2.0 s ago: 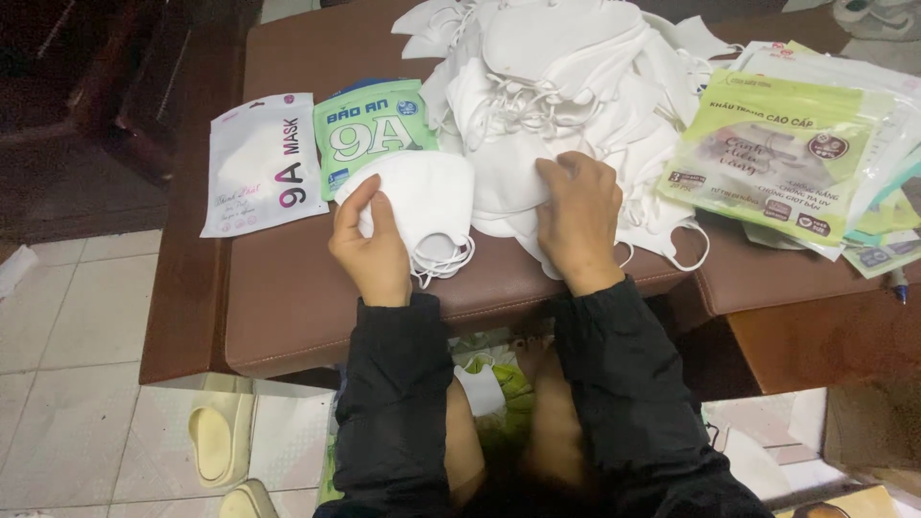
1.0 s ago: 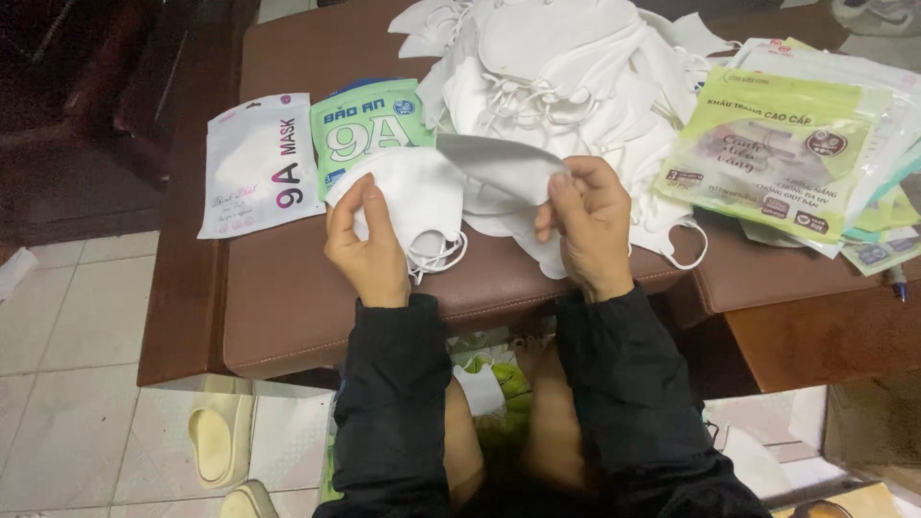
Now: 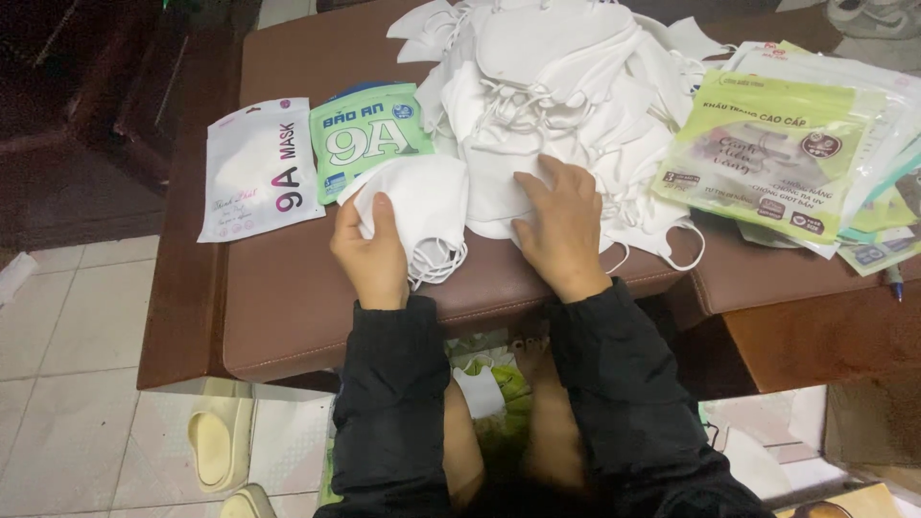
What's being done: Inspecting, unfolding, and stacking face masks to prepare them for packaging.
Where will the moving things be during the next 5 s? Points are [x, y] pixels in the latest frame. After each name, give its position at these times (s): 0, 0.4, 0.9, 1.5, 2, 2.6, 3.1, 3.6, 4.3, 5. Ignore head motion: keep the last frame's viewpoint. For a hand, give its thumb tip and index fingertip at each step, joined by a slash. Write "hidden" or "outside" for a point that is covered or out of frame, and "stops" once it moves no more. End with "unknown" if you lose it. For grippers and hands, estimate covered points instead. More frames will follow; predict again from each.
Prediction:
stack of white face masks: [414, 213] [408, 209] [399, 204] [418, 221] [430, 220] [406, 208] [390, 200] [455, 248] [412, 202] [410, 204]
white face mask: [417, 204] [411, 200] [400, 194] hidden hidden hidden hidden hidden hidden hidden
white face mask: [507, 180] [505, 177] [505, 159] [468, 228] [433, 210] [407, 198] [390, 191] hidden hidden hidden
white face mask: hidden hidden hidden hidden [512, 187] [504, 184] [533, 156] [463, 235] [413, 191] [410, 193]
white face mask: hidden hidden hidden hidden hidden hidden hidden hidden [515, 213] [506, 257]
left hand: [382, 196]/[375, 184] [374, 196]/[367, 182] [360, 201]/[312, 170] [367, 190]/[389, 181] [392, 200]/[393, 194] [362, 198]/[357, 189] [352, 205]/[349, 185] [397, 193]/[451, 199] [360, 198]/[368, 198] [359, 197]/[365, 195]
right hand: [522, 225]/[519, 179] [528, 214]/[519, 177] [551, 178]/[534, 157] [512, 211]/[506, 205] [517, 206]/[509, 183] [530, 204]/[517, 184] [585, 177]/[579, 161] [503, 220]/[498, 214] [523, 255]/[512, 200] [503, 241]/[506, 202]

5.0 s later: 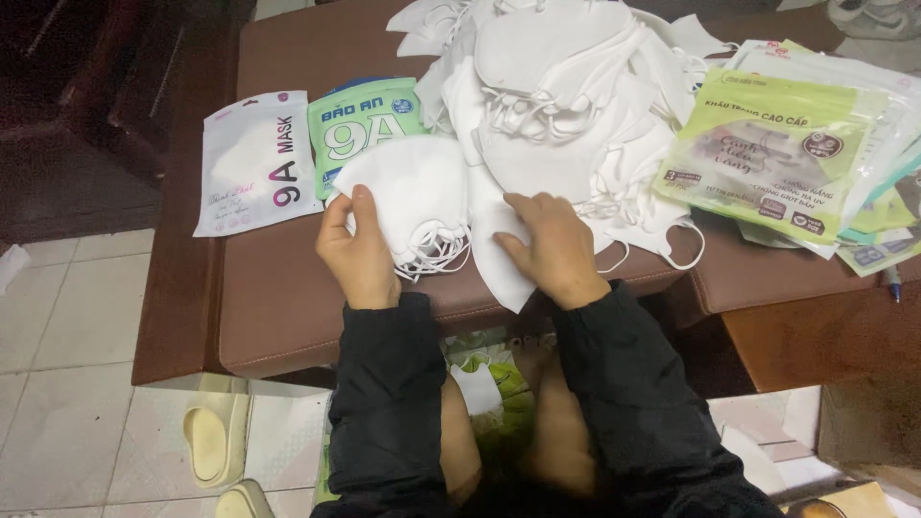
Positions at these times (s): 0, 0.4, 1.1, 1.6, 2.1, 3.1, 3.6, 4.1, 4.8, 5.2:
stack of white face masks: [410, 201] [408, 201] [433, 227] [418, 210] [414, 207] [420, 208] [427, 222] [406, 211] [425, 216] [425, 228]
white face mask: [507, 256] [507, 259] [491, 201] [421, 203] [417, 199] [421, 200] hidden hidden hidden hidden
white face mask: [535, 161] [535, 161] [535, 161] [535, 161] [536, 168] [536, 203] [434, 211] [407, 200] [428, 204] hidden
white face mask: hidden hidden hidden hidden hidden hidden hidden [503, 198] [512, 179] [475, 187]
left hand: [359, 194]/[365, 192] [370, 195]/[345, 179] [396, 189]/[408, 184] [375, 197]/[375, 195] [370, 197]/[370, 194] [381, 200]/[381, 184] [378, 195]/[380, 192] [345, 194]/[350, 192] [380, 196]/[379, 195] [386, 194]/[395, 194]
right hand: [504, 240]/[507, 200] [495, 249]/[495, 208] [519, 180]/[530, 183] [521, 211]/[524, 180] [571, 205]/[558, 172] [591, 193]/[582, 178] [516, 188]/[511, 170] [512, 218]/[503, 161] [520, 154]/[538, 148] [507, 153]/[509, 147]

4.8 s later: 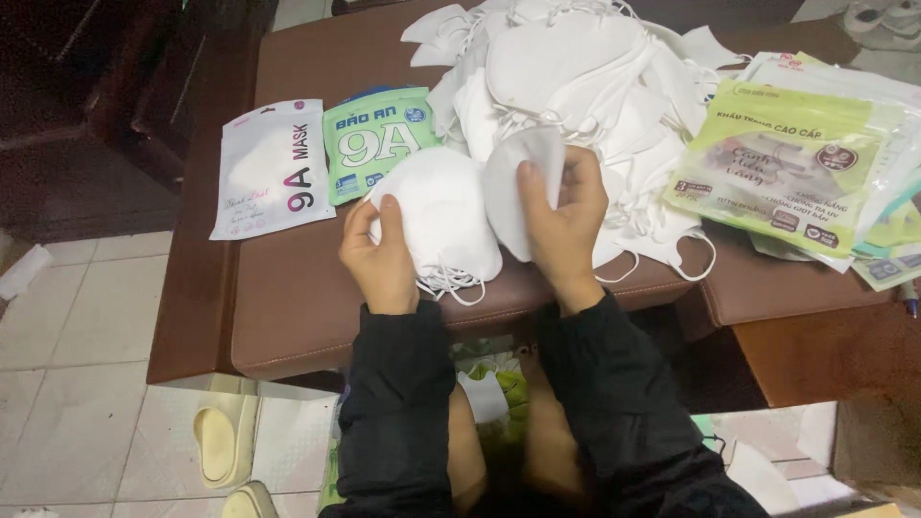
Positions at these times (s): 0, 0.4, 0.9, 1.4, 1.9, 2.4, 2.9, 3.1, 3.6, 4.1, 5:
stack of white face masks: [435, 222] [434, 233] [420, 220] [423, 222] [420, 223] [452, 238] [424, 227] [422, 227] [424, 227] [423, 224] [480, 227]
white face mask: [521, 187] [485, 194] [421, 206] [423, 209] [422, 213] hidden hidden hidden hidden hidden hidden
white face mask: hidden hidden [503, 197] [508, 193] [520, 179] [492, 211] [428, 215] [425, 216] [428, 216] [426, 213] hidden
white face mask: hidden hidden hidden hidden hidden hidden hidden [509, 207] [512, 208] [536, 174] [498, 194]
left hand: [391, 201]/[390, 200] [397, 199]/[406, 199] [370, 199]/[374, 198] [373, 198]/[375, 197] [382, 202]/[379, 197] [429, 202]/[430, 201] [371, 198]/[375, 195] [362, 201]/[369, 195] [366, 199]/[373, 197] [362, 196]/[372, 194] [437, 185]/[436, 182]
right hand: [530, 162]/[548, 157] [516, 161]/[519, 155] [502, 180]/[507, 175] [515, 214]/[515, 153] [538, 176]/[546, 170] [445, 223]/[444, 212] [504, 199]/[497, 169] [517, 217]/[506, 161] [514, 214]/[497, 169] [548, 163]/[562, 147] [542, 159]/[538, 161]

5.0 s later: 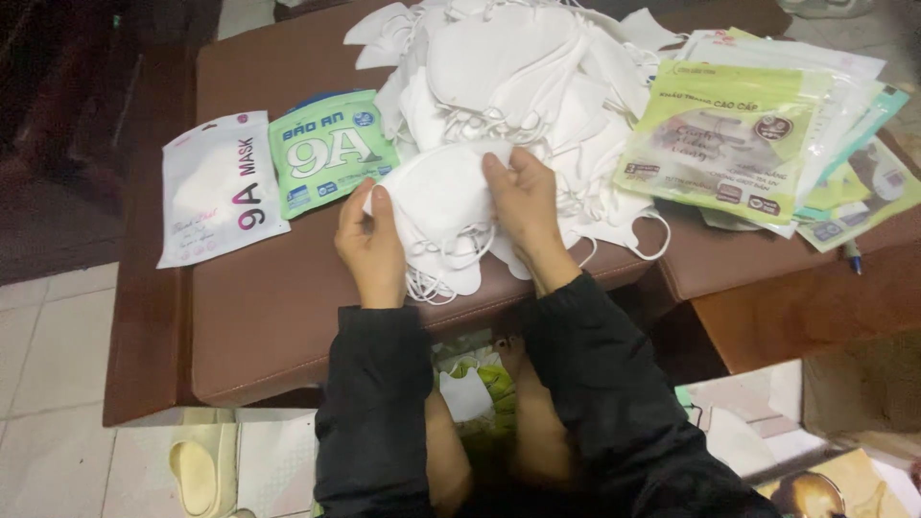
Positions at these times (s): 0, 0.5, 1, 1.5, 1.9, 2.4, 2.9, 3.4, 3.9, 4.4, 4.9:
stack of white face masks: [432, 230] [416, 213] [413, 215] [426, 216] [414, 217] [383, 213] [376, 215] [363, 205] [406, 219] [411, 218] [381, 215]
white face mask: [446, 194] [427, 188] [415, 193] [424, 197] [408, 200] [379, 200] [372, 199] [355, 190] [396, 203] hidden hidden
white face mask: hidden hidden hidden hidden hidden [466, 191] [487, 181] [495, 178] [483, 141] [416, 198] [380, 198]
left hand: [382, 192]/[381, 188] [356, 191]/[359, 185] [356, 198]/[366, 189] [355, 208]/[327, 180] [382, 217]/[340, 177] [356, 225]/[353, 204] [351, 222]/[342, 199] [333, 214]/[326, 194] [374, 195]/[378, 185] [375, 201]/[390, 195] [341, 215]/[339, 189]
right hand: [486, 155]/[483, 157] [519, 144]/[507, 157] [461, 165]/[459, 154] [453, 176]/[458, 161] [455, 184]/[447, 171] [507, 245]/[469, 195] [495, 223]/[488, 214] [523, 165]/[524, 155] [531, 149]/[531, 144] [414, 243]/[413, 216] [522, 228]/[492, 194]

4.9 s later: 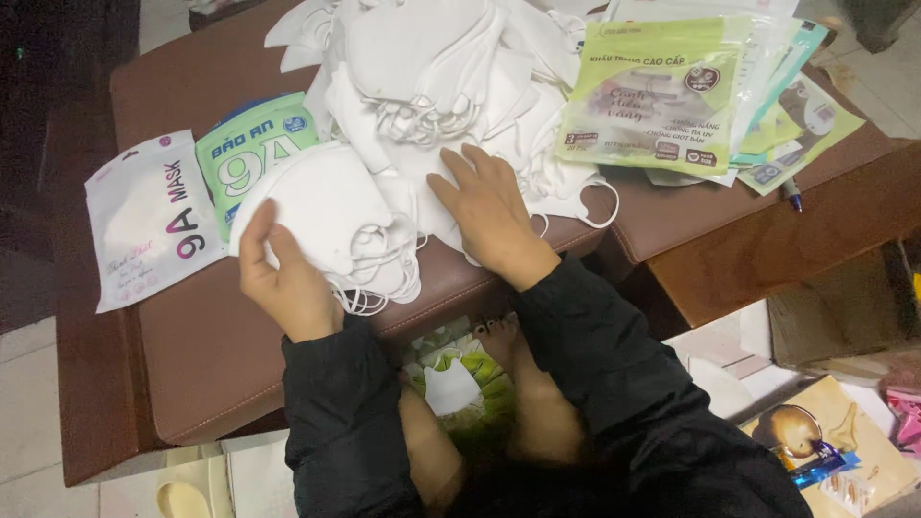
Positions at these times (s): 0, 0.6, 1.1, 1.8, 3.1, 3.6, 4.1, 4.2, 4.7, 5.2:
stack of white face masks: [319, 223] [317, 224] [346, 228] [286, 219] [310, 222] [315, 226] stops
white face mask: [439, 187] [433, 164] [356, 196] [278, 202] [306, 204] [312, 210] stops
white face mask: hidden hidden hidden hidden [420, 159] [419, 163] [416, 159] [416, 159] [417, 164] [414, 134]
left hand: [276, 229]/[269, 203] [275, 228]/[268, 207] [316, 208]/[301, 193] [248, 237]/[232, 223] [274, 229]/[266, 212] [286, 231]/[278, 211] stops
right hand: [470, 216]/[435, 186] [474, 164]/[458, 144] [396, 198]/[390, 194] [405, 204]/[403, 191] [454, 179]/[468, 119] [445, 180]/[457, 122] [448, 155]/[450, 148] [451, 154]/[452, 148] [436, 182]/[434, 127] [487, 119]/[494, 110]

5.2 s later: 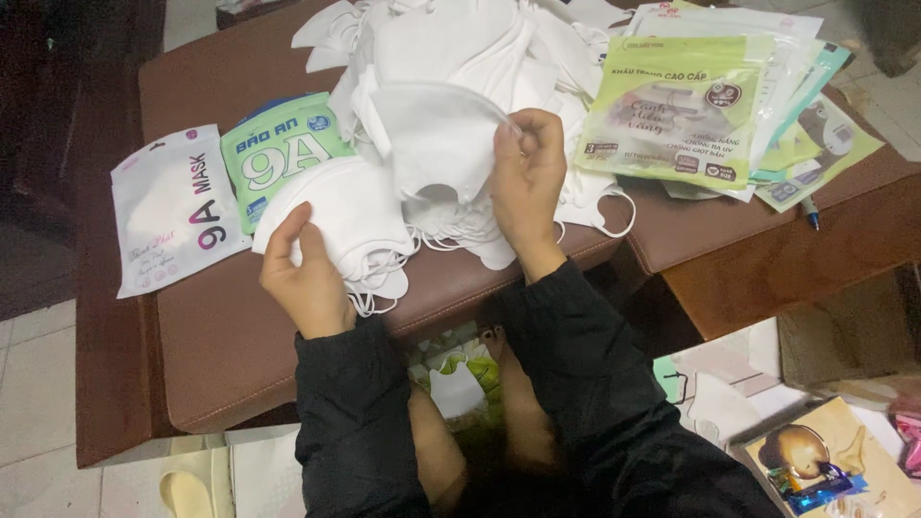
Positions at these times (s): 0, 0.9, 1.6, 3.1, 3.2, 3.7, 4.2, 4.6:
stack of white face masks: [340, 226] [360, 236] [362, 239] [377, 247] [379, 247] [364, 239] [377, 242] [368, 236]
white face mask: [439, 137] [360, 221] hidden hidden hidden hidden hidden hidden
white face mask: hidden [433, 171] [380, 199] [373, 230] [376, 229] [349, 203] hidden hidden
white face mask: hidden hidden hidden [438, 164] [444, 160] [533, 105] [381, 209] [361, 216]
left hand: [309, 227]/[306, 209] [329, 216]/[331, 213] [322, 224]/[293, 194] [339, 225]/[334, 222] [336, 225]/[329, 221] [310, 219]/[308, 200] [351, 211]/[341, 199] [335, 221]/[278, 194]
right hand: [511, 125]/[518, 116] [448, 178]/[472, 109] [424, 176]/[425, 167] [483, 136]/[487, 133] [492, 131]/[493, 129] [601, 121]/[606, 109] [430, 169]/[436, 157] [480, 179]/[510, 121]

